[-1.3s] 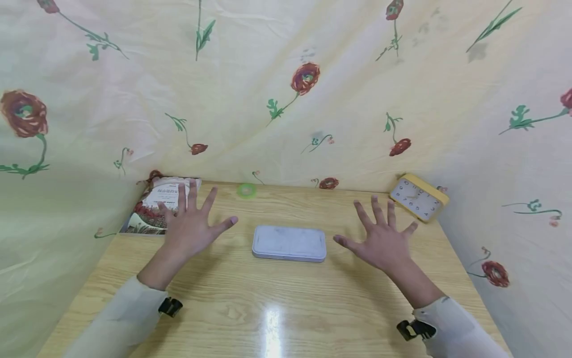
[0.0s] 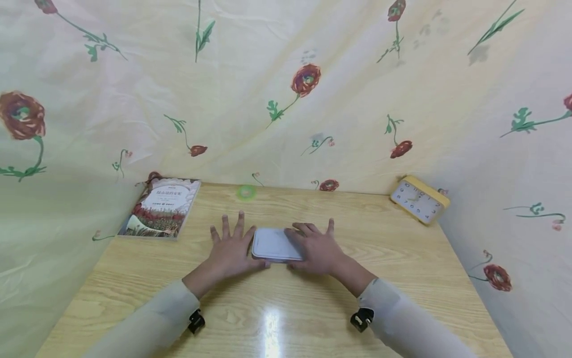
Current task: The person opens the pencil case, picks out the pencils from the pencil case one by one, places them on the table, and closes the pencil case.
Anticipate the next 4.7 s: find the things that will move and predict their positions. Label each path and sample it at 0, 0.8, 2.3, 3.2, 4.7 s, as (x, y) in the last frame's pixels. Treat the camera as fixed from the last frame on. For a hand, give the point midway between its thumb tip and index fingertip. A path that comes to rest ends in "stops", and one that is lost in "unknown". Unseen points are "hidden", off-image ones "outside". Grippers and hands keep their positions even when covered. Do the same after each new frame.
right hand: (295, 247) (295, 247) (306, 218) (305, 235) (300, 236)

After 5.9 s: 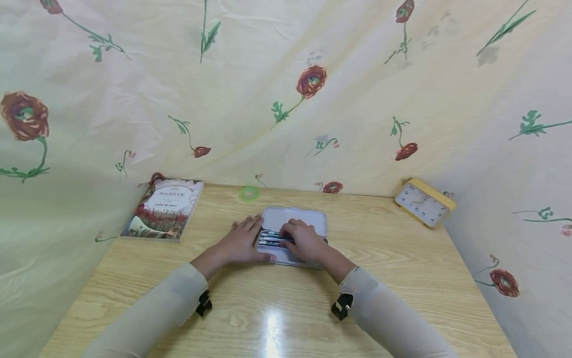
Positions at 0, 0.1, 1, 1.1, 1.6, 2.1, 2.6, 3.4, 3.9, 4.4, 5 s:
light blue pencil: hidden hidden hidden hidden (305, 232) (329, 231) (363, 235) (371, 241) stops
right hand: (289, 242) (289, 242) (290, 240) (291, 239) (303, 234) (326, 232) (358, 234) (366, 240) (367, 240) (352, 236) (306, 240)

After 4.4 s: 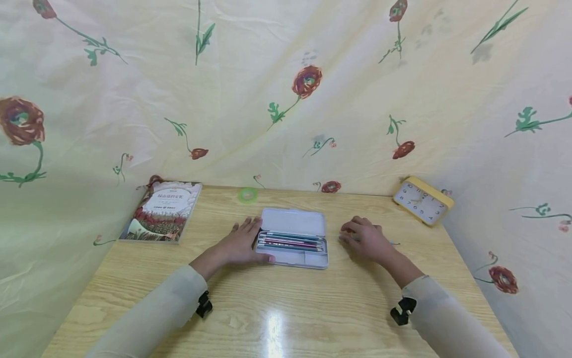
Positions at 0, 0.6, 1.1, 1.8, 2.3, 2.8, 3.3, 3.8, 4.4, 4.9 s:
teal striped pencil: hidden hidden hidden hidden hidden (288, 235) (297, 235) (330, 234) (359, 240) (369, 243)
right hand: (351, 236) (304, 240) (301, 239) (296, 241) (292, 241) (290, 240) (306, 237) (333, 235) (363, 241) (373, 245)

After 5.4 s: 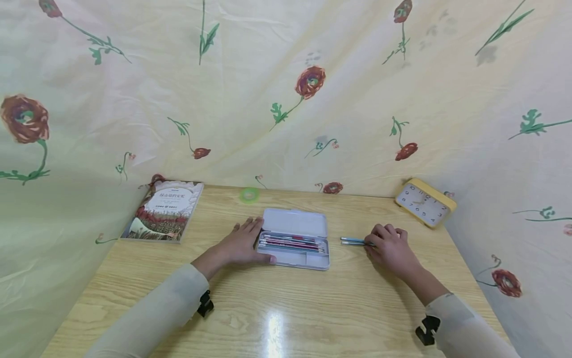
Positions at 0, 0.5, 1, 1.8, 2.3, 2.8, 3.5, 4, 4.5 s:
dark blue-green striped pencil: hidden hidden hidden hidden hidden hidden (295, 234) (319, 233) (345, 237)
right hand: (375, 247) (367, 245) (324, 240) (293, 240) (289, 241) (289, 241) (297, 234) (316, 232) (342, 236)

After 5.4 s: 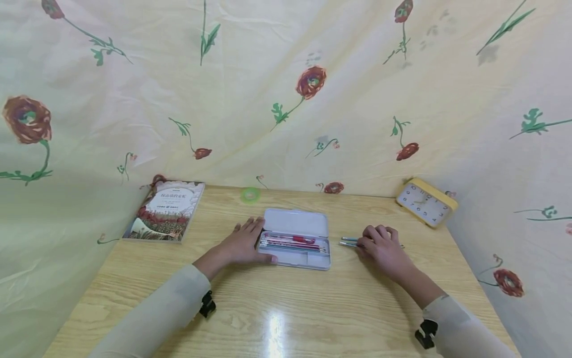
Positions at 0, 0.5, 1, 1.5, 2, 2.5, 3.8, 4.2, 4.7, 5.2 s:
red and black striped pencil: hidden hidden hidden hidden hidden hidden hidden (290, 239) (293, 236) (303, 236)
right hand: (367, 247) (371, 249) (368, 250) (352, 243) (331, 238) (311, 241) (297, 242) (297, 241) (299, 240) (309, 239)

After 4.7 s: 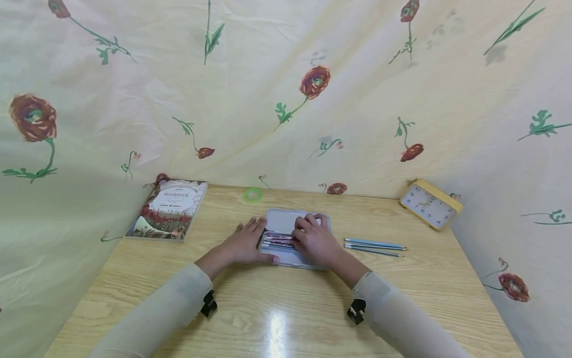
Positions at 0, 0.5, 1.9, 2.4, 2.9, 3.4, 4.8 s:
red and black striped pencil: (295, 237) (305, 237) (365, 248) (375, 253) stops
right hand: (302, 241) (311, 240) (372, 250) (381, 254) (381, 255) (362, 249) (325, 246)

